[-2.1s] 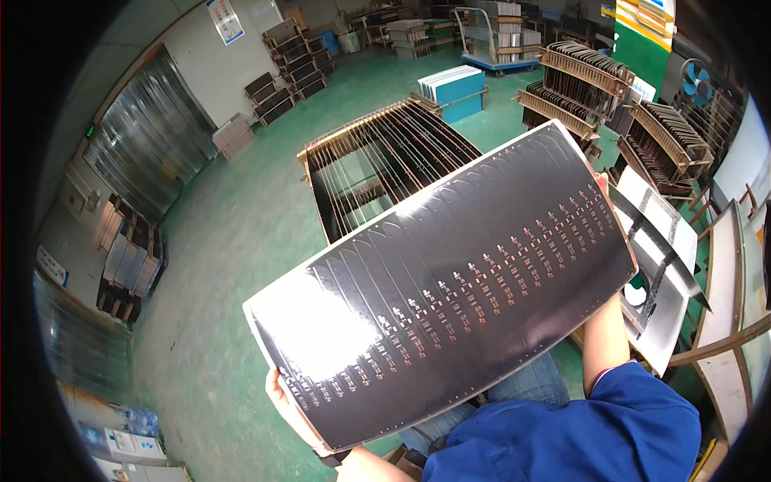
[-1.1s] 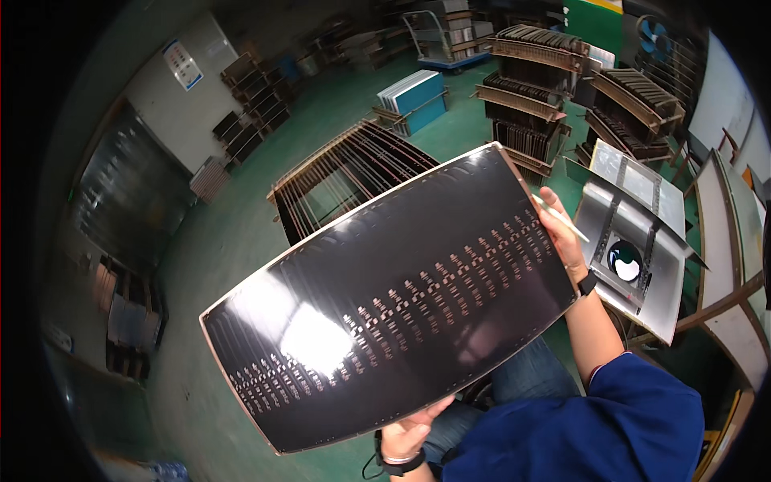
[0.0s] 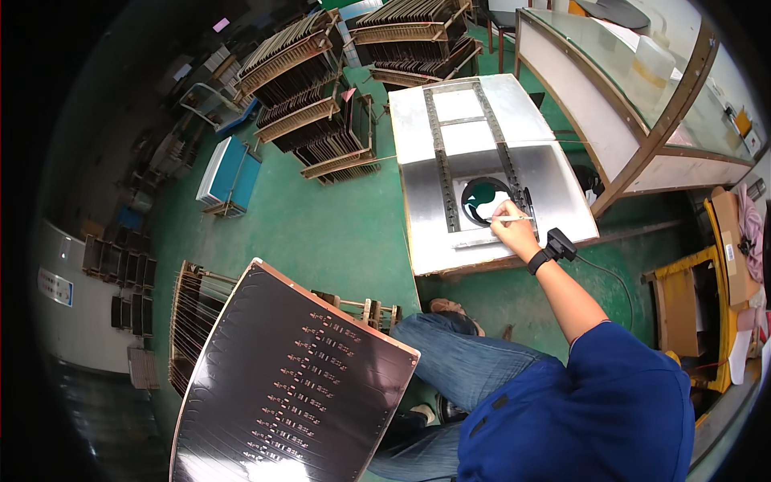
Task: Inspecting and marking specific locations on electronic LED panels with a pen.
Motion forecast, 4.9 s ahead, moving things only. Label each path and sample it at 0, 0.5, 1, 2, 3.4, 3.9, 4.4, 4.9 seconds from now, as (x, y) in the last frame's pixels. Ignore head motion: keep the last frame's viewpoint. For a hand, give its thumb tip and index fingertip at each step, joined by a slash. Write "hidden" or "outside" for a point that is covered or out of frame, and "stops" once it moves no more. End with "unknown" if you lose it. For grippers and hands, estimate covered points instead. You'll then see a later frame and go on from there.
black LED circuit panel: (289, 388) (294, 384) (294, 384) (305, 407) (304, 429) (302, 425) (242, 466) (235, 428)
white marking pen: (511, 218) (506, 218) (501, 217) (443, 221) (342, 394) (343, 387) (331, 302) hidden
left hand: outside outside outside outside/(325, 474) outside/(337, 480) outside/(334, 477) outside/(308, 479) (285, 476)/(270, 463)
right hand: (494, 221)/(499, 217) (491, 221)/(497, 218) (490, 220)/(495, 220) (412, 239)/(409, 234) (338, 407)/(315, 406) (337, 401)/(315, 400) (314, 308)/(296, 305) (284, 355)/(266, 346)

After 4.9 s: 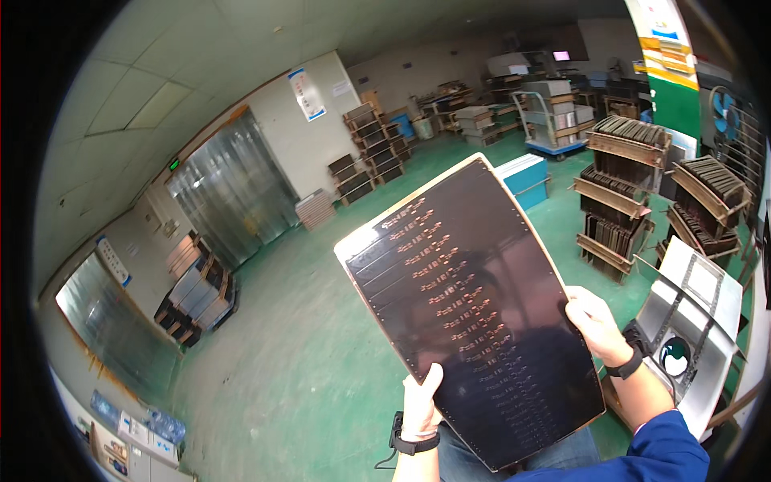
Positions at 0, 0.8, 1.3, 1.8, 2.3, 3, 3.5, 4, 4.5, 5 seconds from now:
black LED circuit panel: (470, 307) (511, 296) (543, 332) (540, 339) (543, 310) (367, 80) (486, 251) (467, 230) (447, 258) (444, 269)
white marking pen: hidden hidden (611, 213) (609, 225) (670, 224) (618, 124) (562, 205) (560, 235) (474, 246) (455, 248)
left hand: (439, 366)/(436, 350) (443, 349)/(445, 330) (464, 371)/(461, 372) (471, 380)/(469, 375) (461, 384)/(457, 370) (358, 189)/(347, 194) (413, 277)/(418, 257) (424, 298)/(427, 290) (441, 322)/(443, 309) (442, 320)/(438, 307)
right hand: (568, 308)/(558, 294) (597, 280)/(592, 249) (603, 264)/(594, 210) (596, 278)/(596, 232) (651, 228)/(650, 193) (583, 105)/(579, 102) (573, 206)/(562, 189) (526, 242)/(512, 211) (469, 256)/(450, 225) (452, 254)/(444, 250)

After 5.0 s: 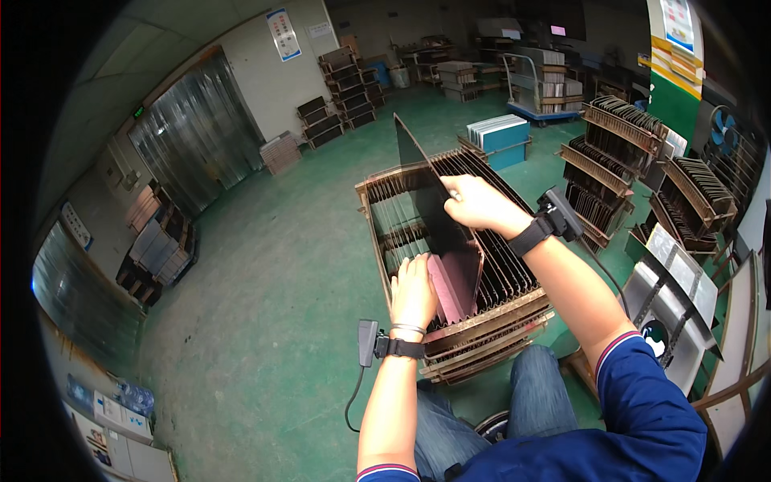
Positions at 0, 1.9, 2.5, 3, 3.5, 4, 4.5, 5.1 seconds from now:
black LED circuit panel: hidden (475, 241) (475, 254) (488, 278) (495, 275) (490, 198) (444, 12) (485, 230)
white marking pen: (454, 194) (589, 278) (590, 280) (565, 256) (572, 240) (608, 163) (612, 96) (567, 172)
left hand: (429, 274)/(424, 260) (401, 310)/(398, 293) (389, 301)/(388, 280) (391, 300)/(399, 285) (399, 289)/(405, 271) (337, 182)/(351, 157) (313, 135)/(304, 120) (369, 229)/(369, 206)
right hand: (452, 200)/(441, 195) (561, 264)/(544, 244) (565, 262)/(545, 241) (544, 267)/(549, 228) (558, 246)/(560, 207) (582, 129)/(560, 116) (591, 86)/(581, 71) (555, 176)/(548, 149)

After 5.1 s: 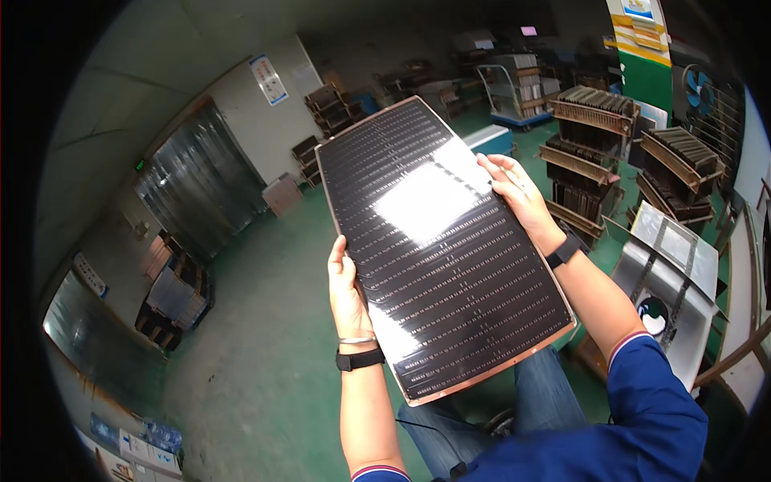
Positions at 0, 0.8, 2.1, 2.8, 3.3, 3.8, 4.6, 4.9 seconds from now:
black LED circuit panel: (440, 241) (428, 229) (415, 191) (411, 237) (420, 259) hidden hidden hidden
black LED circuit panel: hidden hidden hidden hidden (397, 265) (353, 231) (444, 229) (437, 257)
white marking pen: (508, 176) (535, 212) (491, 200) hidden hidden hidden (555, 226) (553, 239)
left hand: (344, 255)/(344, 237) (382, 308)/(370, 290) (395, 277)/(392, 267) (400, 286)/(398, 272) (417, 284)/(407, 284) (316, 243)/(319, 250) (354, 297)/(375, 287) (355, 276)/(363, 259)
right hand: (496, 182)/(488, 159) (526, 230)/(525, 201) (459, 192)/(451, 161) (406, 200)/(405, 202) (415, 246)/(408, 238) (437, 216)/(433, 205) (524, 211)/(504, 195) (519, 224)/(499, 210)

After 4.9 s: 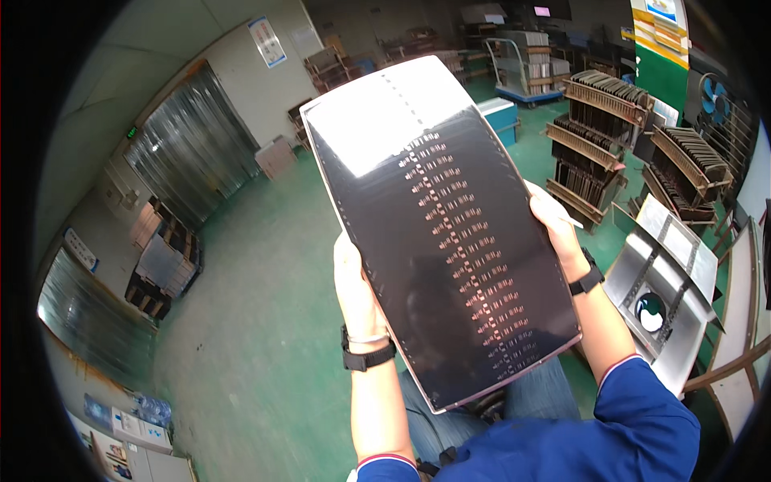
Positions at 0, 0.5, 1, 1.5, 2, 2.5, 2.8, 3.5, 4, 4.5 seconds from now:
black LED circuit panel: (443, 227) (451, 224) (440, 194) (406, 71) (455, 212) (467, 222) (465, 219) (452, 193) (459, 194) (479, 159)
white marking pen: (569, 219) (576, 228) (588, 236) (582, 157) (570, 166) (562, 172) (559, 174) (569, 190) (584, 187) (604, 182)
left hand: (351, 243)/(360, 224) (346, 252)/(360, 232) (353, 263)/(364, 241) (317, 207)/(308, 185) (358, 223)/(360, 197) (369, 238)/(364, 216) (367, 239)/(362, 215) (383, 269)/(364, 238) (388, 276)/(379, 248) (359, 240)/(362, 228)
right hand: (535, 199)/(513, 182) (540, 208)/(518, 187) (550, 215)/(534, 195) (555, 140)/(546, 123) (515, 142)/(505, 129) (526, 147)/(513, 136) (524, 149)/(514, 136) (546, 178)/(534, 154) (564, 197)/(544, 166) (564, 165)/(553, 130)

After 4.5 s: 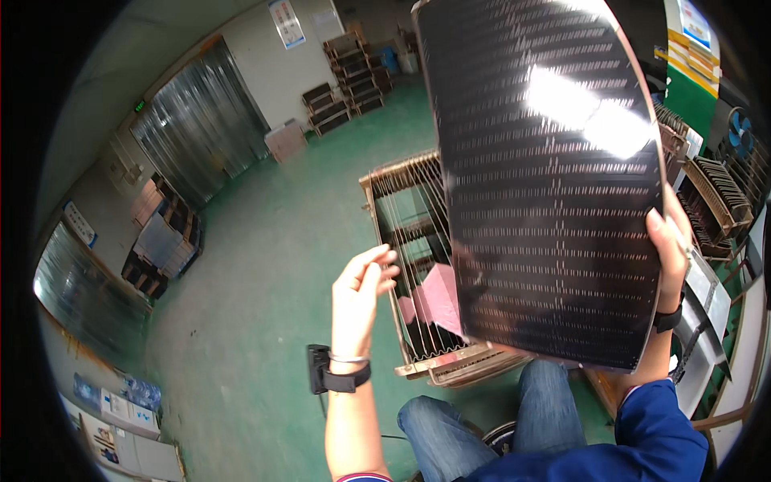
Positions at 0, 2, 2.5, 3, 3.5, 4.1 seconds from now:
black LED circuit panel: hidden (408, 224) (373, 192) (327, 118) (322, 147) (370, 153)
white marking pen: (684, 247) (500, 247) (490, 173) (456, 128) (551, 70) (563, 77)
left hand: (383, 265)/(385, 248) (433, 268)/(431, 268) (292, 193)/(299, 198) (268, 262)/(282, 248) (199, 316)/(208, 306) (210, 302)/(222, 294)
right hand: (651, 220)/(635, 168) (481, 244)/(470, 240) (452, 164)/(442, 175) (409, 121)/(398, 123) (527, 54)/(516, 60) (536, 71)/(524, 77)

